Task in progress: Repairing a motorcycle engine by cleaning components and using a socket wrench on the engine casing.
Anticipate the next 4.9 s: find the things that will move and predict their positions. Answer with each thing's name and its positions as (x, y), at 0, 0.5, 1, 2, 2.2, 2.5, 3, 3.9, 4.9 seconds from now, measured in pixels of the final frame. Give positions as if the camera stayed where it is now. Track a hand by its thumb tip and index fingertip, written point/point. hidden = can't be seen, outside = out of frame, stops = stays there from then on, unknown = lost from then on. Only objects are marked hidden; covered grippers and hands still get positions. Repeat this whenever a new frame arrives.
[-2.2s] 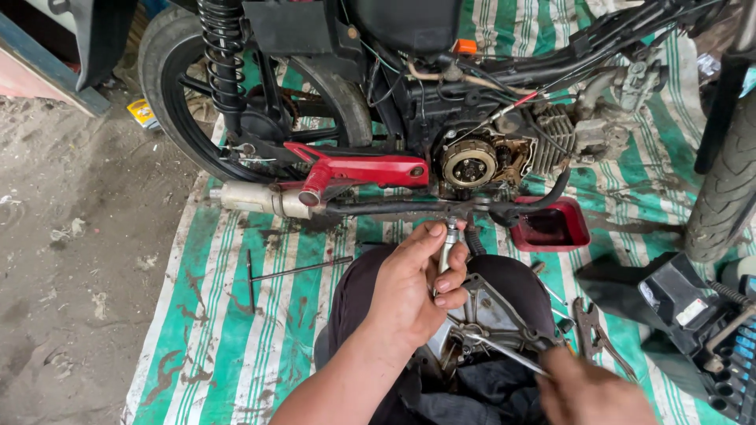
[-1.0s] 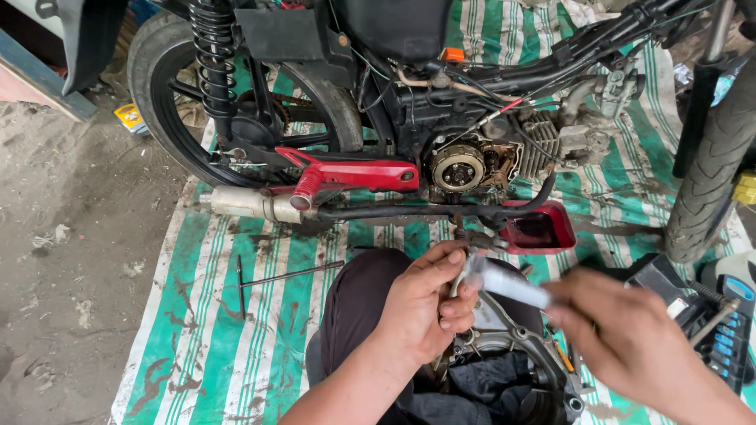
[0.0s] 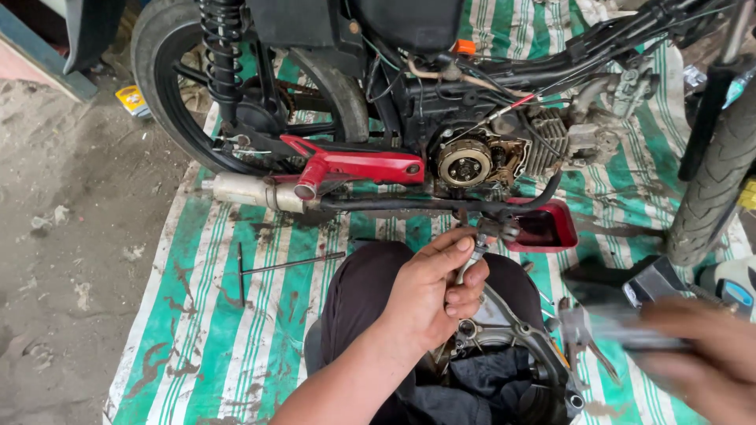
silver combination wrench: (650, 336) (665, 341) (681, 345) (552, 308) (554, 313) (559, 311) (566, 282) (559, 332) (561, 318)
left hand: (466, 245)/(481, 237) (464, 237)/(476, 227) (471, 236)/(481, 225) (471, 245)/(490, 239) (473, 247)/(484, 240) (474, 246)/(486, 237) (479, 245)/(494, 235) stops

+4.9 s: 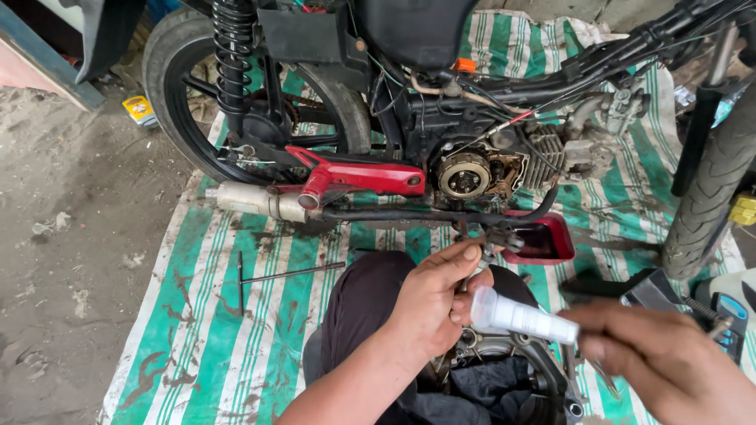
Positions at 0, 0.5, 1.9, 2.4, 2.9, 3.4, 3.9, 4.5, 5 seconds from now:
silver combination wrench: (553, 327) (557, 300) (553, 328) (559, 290) (531, 419) hidden hidden hidden hidden
small metal lever arm: (477, 268) (478, 268) (480, 266) (479, 265) (495, 255) (472, 362) (483, 383) (484, 378) (494, 382)
left hand: (474, 254)/(491, 246) (473, 256)/(488, 245) (476, 252)/(494, 245) (475, 253)/(481, 247) (460, 260)/(475, 238) (441, 332)/(464, 321) (455, 359)/(473, 345) (457, 358)/(476, 343) (460, 363)/(474, 350)
right hand: (597, 351)/(565, 329) (597, 332)/(572, 306) (602, 347)/(567, 321) (601, 318)/(577, 299) (569, 421)/(550, 411) (507, 408)/(506, 355) (462, 391)/(491, 356) (465, 387)/(495, 362) (470, 386)/(504, 367)

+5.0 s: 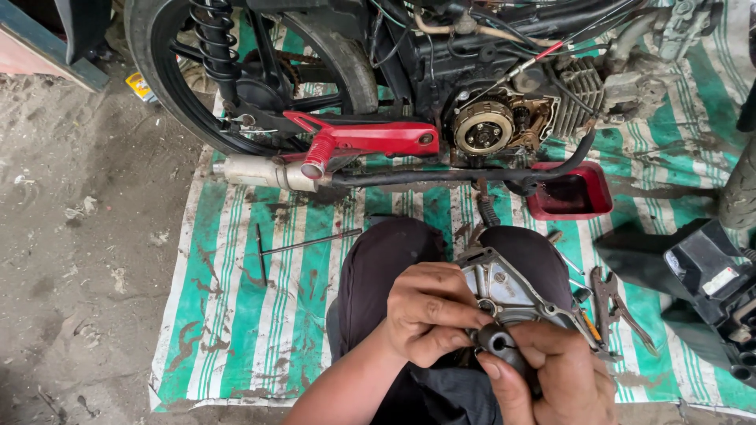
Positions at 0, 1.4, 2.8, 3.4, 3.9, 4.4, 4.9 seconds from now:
silver combination wrench: hidden (584, 363) (584, 363) (584, 363) (584, 363) (538, 360) (573, 350)
small metal lever arm: (510, 357) (487, 342) (483, 325) (482, 321) (476, 312) (457, 291) (441, 286)
left hand: (470, 340)/(486, 326) (456, 323)/(473, 306) (455, 312)/(465, 294) (453, 309)/(463, 293) (450, 301)/(462, 280) (434, 278)/(446, 259) (422, 272)/(445, 258)
right hand: (485, 358)/(523, 339) (465, 348)/(496, 328) (468, 335)/(494, 315) (468, 331)/(491, 311) (452, 333)/(483, 290) (554, 354)/(541, 327) (608, 369)/(596, 366)

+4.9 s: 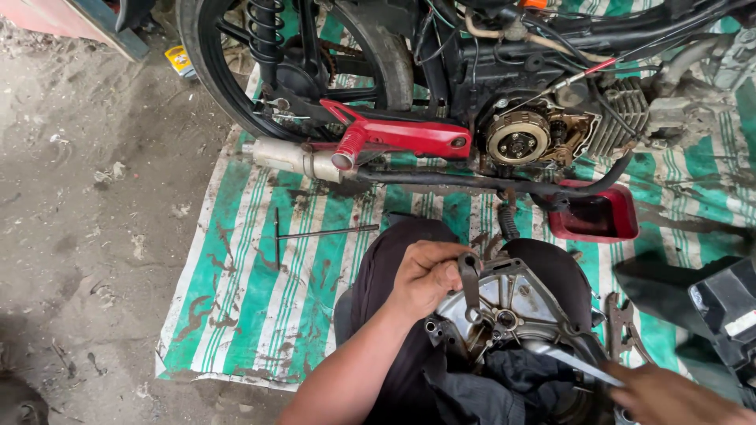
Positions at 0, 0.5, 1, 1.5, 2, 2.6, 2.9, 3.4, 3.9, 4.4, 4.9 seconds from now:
silver combination wrench: (587, 368) (574, 332) (592, 340) (623, 356) (718, 395) (576, 334) (690, 390) (622, 371) (655, 377) (566, 327) (545, 330)
small metal lever arm: (470, 288) (498, 332) (507, 330) (506, 332) (510, 339) (515, 336) (514, 343) (520, 348) stops
left hand: (453, 272)/(476, 260) (486, 312)/(501, 290) (491, 309)/(506, 289) (490, 310)/(506, 290) (496, 316)/(510, 295) (501, 316)/(513, 294) (500, 323)/(513, 299) (504, 324)/(519, 301) stops
right hand: (622, 392)/(608, 387) (591, 365)/(591, 344) (600, 372)/(599, 352) (615, 382)/(614, 365) (649, 408)/(632, 396) (589, 375)/(581, 349) (633, 399)/(610, 400) (611, 376)/(599, 356) (629, 386)/(622, 361) (583, 366)/(575, 333) (577, 361)/(561, 318)

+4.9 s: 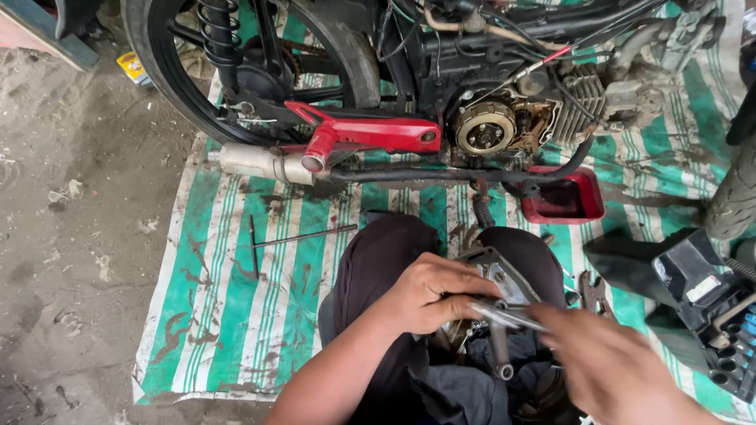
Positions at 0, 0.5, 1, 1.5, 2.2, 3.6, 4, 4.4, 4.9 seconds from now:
silver combination wrench: (520, 319) (640, 367) (664, 363) (612, 329) (520, 334) (675, 386) (533, 334) (637, 388) (595, 377)
right hand: (552, 345)/(534, 305) (605, 354)/(586, 347) (622, 361)/(606, 362) (612, 351)/(606, 322) (549, 361)/(533, 332) (611, 377)/(601, 369) (591, 369)/(571, 340) (623, 391)/(610, 357) (595, 378)/(581, 364)

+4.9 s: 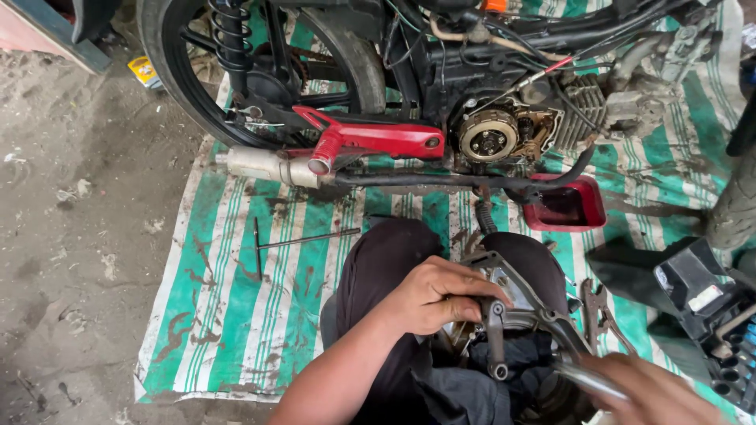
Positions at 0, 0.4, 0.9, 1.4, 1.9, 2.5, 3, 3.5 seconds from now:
silver combination wrench: (597, 384) (651, 416) (654, 410) (656, 403) (659, 396) (543, 337) (529, 338) (524, 335)
right hand: (596, 385)/(582, 371) (621, 397)/(595, 371) (638, 416)/(629, 404) (661, 414)/(669, 411) (629, 408)/(625, 377) (568, 365)/(554, 332) (559, 364)/(541, 331) (560, 364)/(544, 326)

